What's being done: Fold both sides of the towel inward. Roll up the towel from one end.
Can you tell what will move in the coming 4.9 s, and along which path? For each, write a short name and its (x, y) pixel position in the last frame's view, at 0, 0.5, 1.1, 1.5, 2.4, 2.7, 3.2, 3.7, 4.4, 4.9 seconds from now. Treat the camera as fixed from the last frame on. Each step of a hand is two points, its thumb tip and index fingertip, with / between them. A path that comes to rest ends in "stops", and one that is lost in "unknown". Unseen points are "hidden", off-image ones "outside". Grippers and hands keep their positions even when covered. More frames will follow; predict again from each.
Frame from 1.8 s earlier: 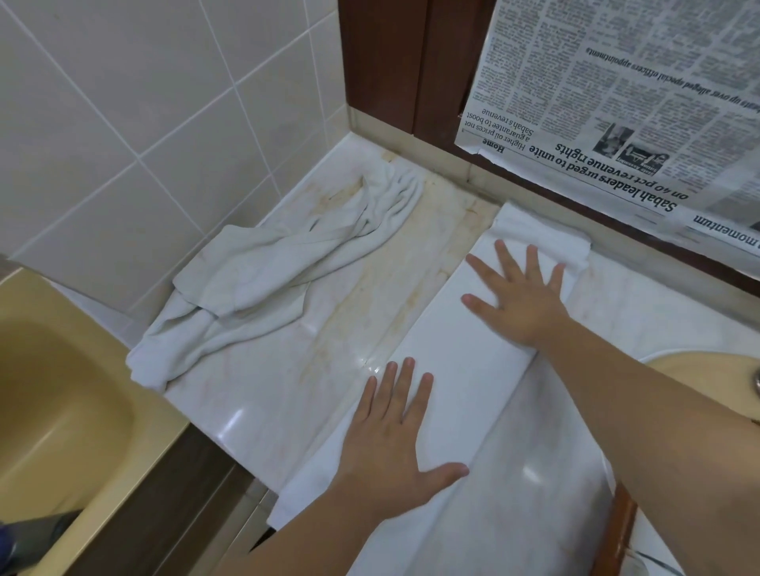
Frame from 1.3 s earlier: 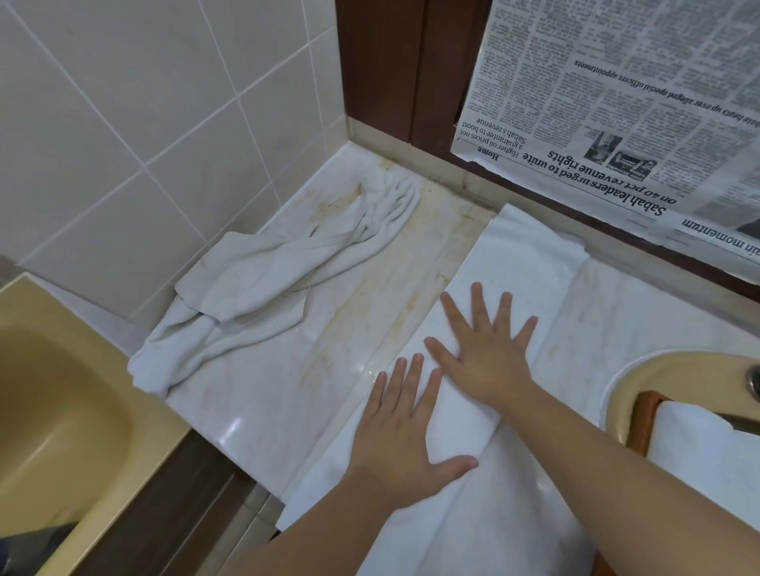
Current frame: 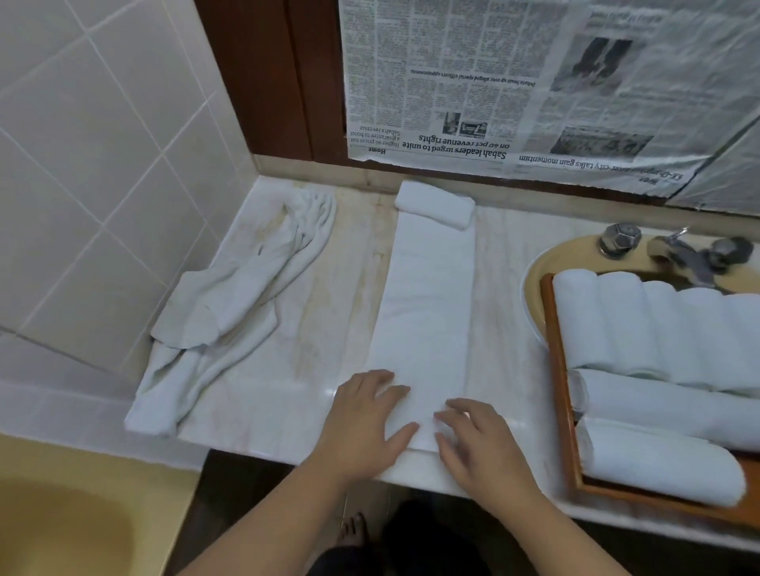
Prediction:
white hand towel: (424, 327) (415, 348) (412, 343) (412, 340) (413, 336) (416, 332) (414, 330) (415, 322) (419, 322) (422, 324)
left hand: (413, 429)/(403, 391) (372, 478)/(376, 440) (363, 448)/(371, 433) (356, 444)/(366, 437) (362, 419)/(375, 412) (359, 429)/(373, 421) (364, 425)/(376, 408) (365, 391)/(374, 387) (373, 411)/(380, 392) (375, 390)/(376, 384)
right hand: (441, 442)/(440, 421) (442, 493)/(441, 460) (451, 466)/(445, 452) (442, 471)/(439, 452) (457, 441)/(439, 426) (463, 457)/(442, 436) (448, 457)/(435, 427) (442, 401)/(438, 405) (450, 427)/(442, 410) (452, 399)/(456, 401)

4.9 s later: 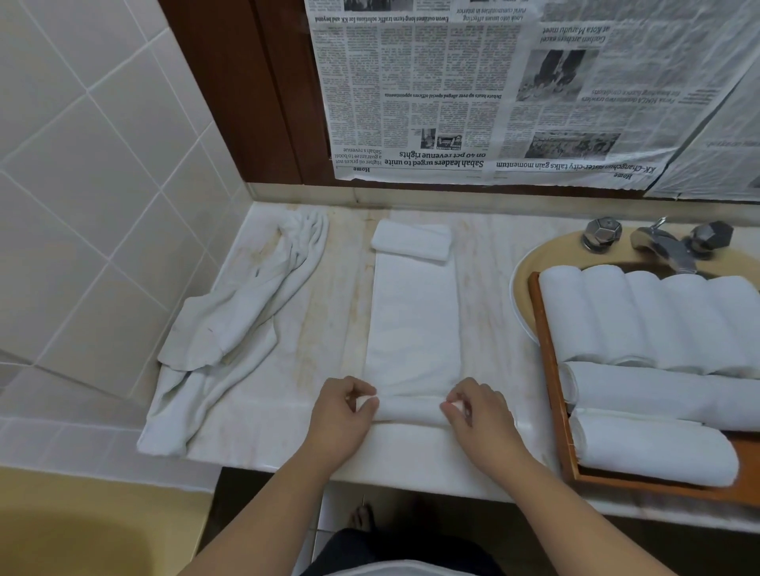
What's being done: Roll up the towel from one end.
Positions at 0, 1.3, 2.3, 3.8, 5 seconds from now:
white hand towel: (413, 329) (417, 331) (418, 324) (421, 317) (424, 313)
left hand: (373, 396)/(374, 390) (376, 390)/(377, 387) (378, 377)/(388, 370) (388, 358)/(392, 345) (392, 346)/(390, 341)
right hand: (448, 400)/(452, 401) (453, 406)/(452, 405) (461, 388)/(458, 385) (455, 370)/(452, 357) (445, 355)/(446, 343)

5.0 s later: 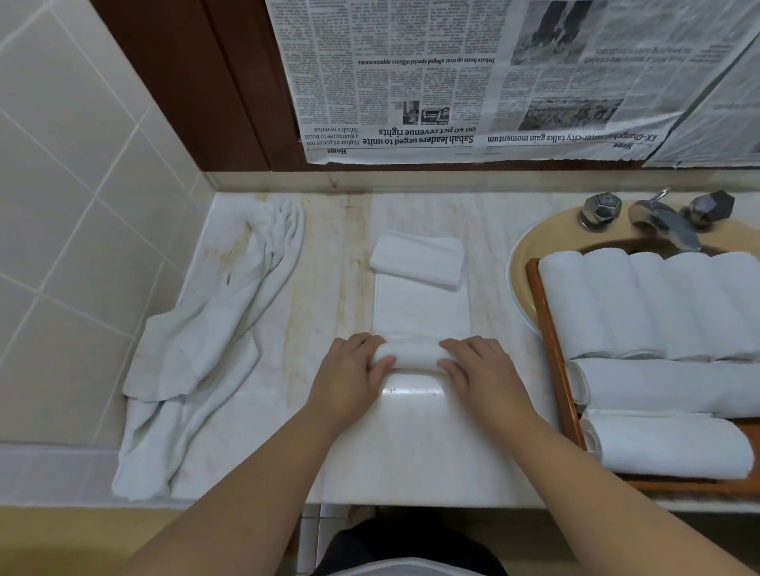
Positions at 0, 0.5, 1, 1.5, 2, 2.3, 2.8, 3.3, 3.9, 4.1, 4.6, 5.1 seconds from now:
white hand towel: (419, 315) (419, 319) (423, 323) (422, 331) (422, 327) (421, 346) (423, 367) (426, 358) (423, 340) (425, 341) (418, 335) (424, 341)
left hand: (388, 355)/(384, 346) (388, 335)/(371, 341) (407, 378)/(401, 353) (401, 348)/(400, 344) (403, 330)/(396, 340) (415, 376)/(399, 361) (411, 378)/(396, 381) (432, 385)/(396, 381) (432, 380)/(397, 381) (431, 377)/(396, 379) (429, 383)/(401, 368) (408, 388)/(398, 372)
right hand: (446, 359)/(445, 345) (453, 339)/(453, 342) (454, 377)/(456, 355) (455, 351)/(453, 345) (456, 329)/(463, 338) (462, 341)/(468, 353) (467, 362)/(470, 344) (424, 290)/(448, 274) (406, 294)/(401, 266) (398, 285)/(400, 254) (444, 391)/(440, 367) (459, 390)/(456, 370)

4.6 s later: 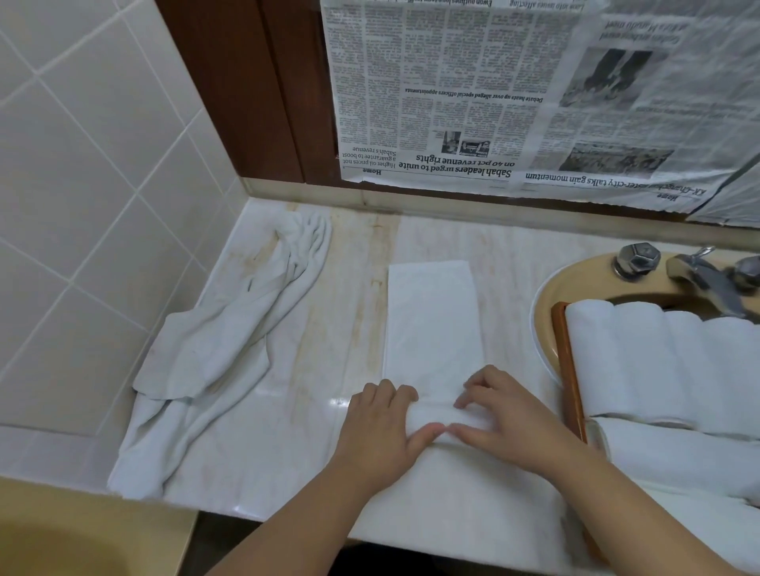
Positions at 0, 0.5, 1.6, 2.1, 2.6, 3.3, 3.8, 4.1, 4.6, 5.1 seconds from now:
white hand towel: (432, 368) (438, 375) (435, 363) (433, 350) (430, 345) (430, 338) (432, 328) (433, 329) (434, 344) (431, 348)
left hand: (438, 422)/(411, 399) (416, 423)/(407, 404) (397, 409)/(396, 381) (399, 363)/(398, 353) (402, 378)/(391, 354) (399, 344)/(391, 340) (399, 329)/(397, 328) (408, 350)/(397, 331) (407, 340)/(401, 335) (409, 341)/(398, 340)
right hand: (453, 433)/(452, 405) (468, 433)/(468, 410) (473, 414)/(474, 388) (475, 365)/(471, 365) (472, 350)/(472, 360) (466, 355)/(473, 348) (461, 326)/(460, 325) (460, 320)/(465, 326) (463, 327)/(488, 332) (457, 352)/(466, 352)

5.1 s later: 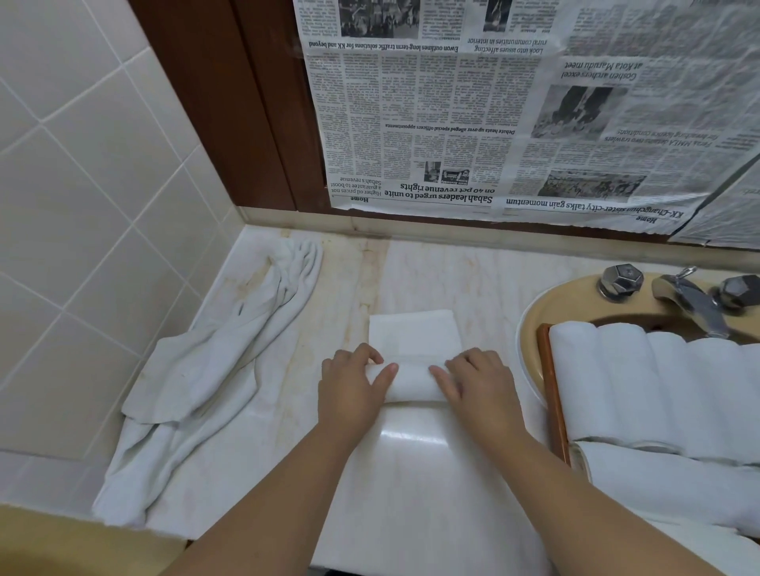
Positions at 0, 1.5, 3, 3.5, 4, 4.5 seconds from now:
white hand towel: (414, 371) (422, 377) (416, 348) (425, 342) (423, 379) (418, 381)
left hand: (392, 364)/(381, 363) (398, 372)/(385, 367) (396, 319)/(381, 326) (397, 355)/(394, 330) (396, 393)/(395, 372) (396, 395)/(400, 352)
right hand: (439, 374)/(450, 374) (452, 347)/(467, 361) (457, 326)/(464, 336) (455, 324)/(471, 325) (427, 355)/(437, 365) (435, 404)/(435, 360)

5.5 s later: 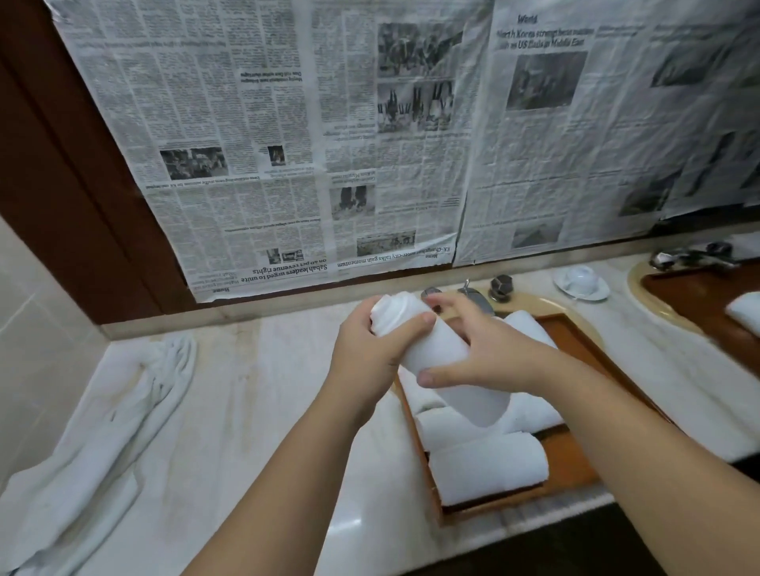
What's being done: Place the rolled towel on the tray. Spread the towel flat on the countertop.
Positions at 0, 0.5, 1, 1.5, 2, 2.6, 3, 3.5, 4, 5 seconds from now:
white hand towel: (439, 356) (570, 392) (603, 440) (604, 435) (601, 439) (605, 440) (605, 443) (621, 441) hidden hidden
off-white towel: (89, 463) (89, 463) (89, 463) (89, 463) (89, 463) (89, 463) (89, 463) (89, 463) (89, 463) outside
left hand: (430, 319)/(412, 309) (541, 450)/(499, 403) (504, 492)/(473, 446) (505, 491)/(474, 447) (500, 494)/(470, 452) (500, 495)/(472, 457) (509, 492)/(478, 448) (381, 433)/(351, 410) (128, 482)/(94, 472) (12, 365)/(6, 369)
right hand: (419, 386)/(422, 304) (566, 428)/(540, 372) (600, 453)/(571, 410) (603, 439)/(604, 395) (596, 435)/(607, 402) (598, 447)/(606, 398) (587, 420)/(614, 386) (419, 398)/(429, 348) (185, 456)/(183, 403) (32, 370)/(40, 367)

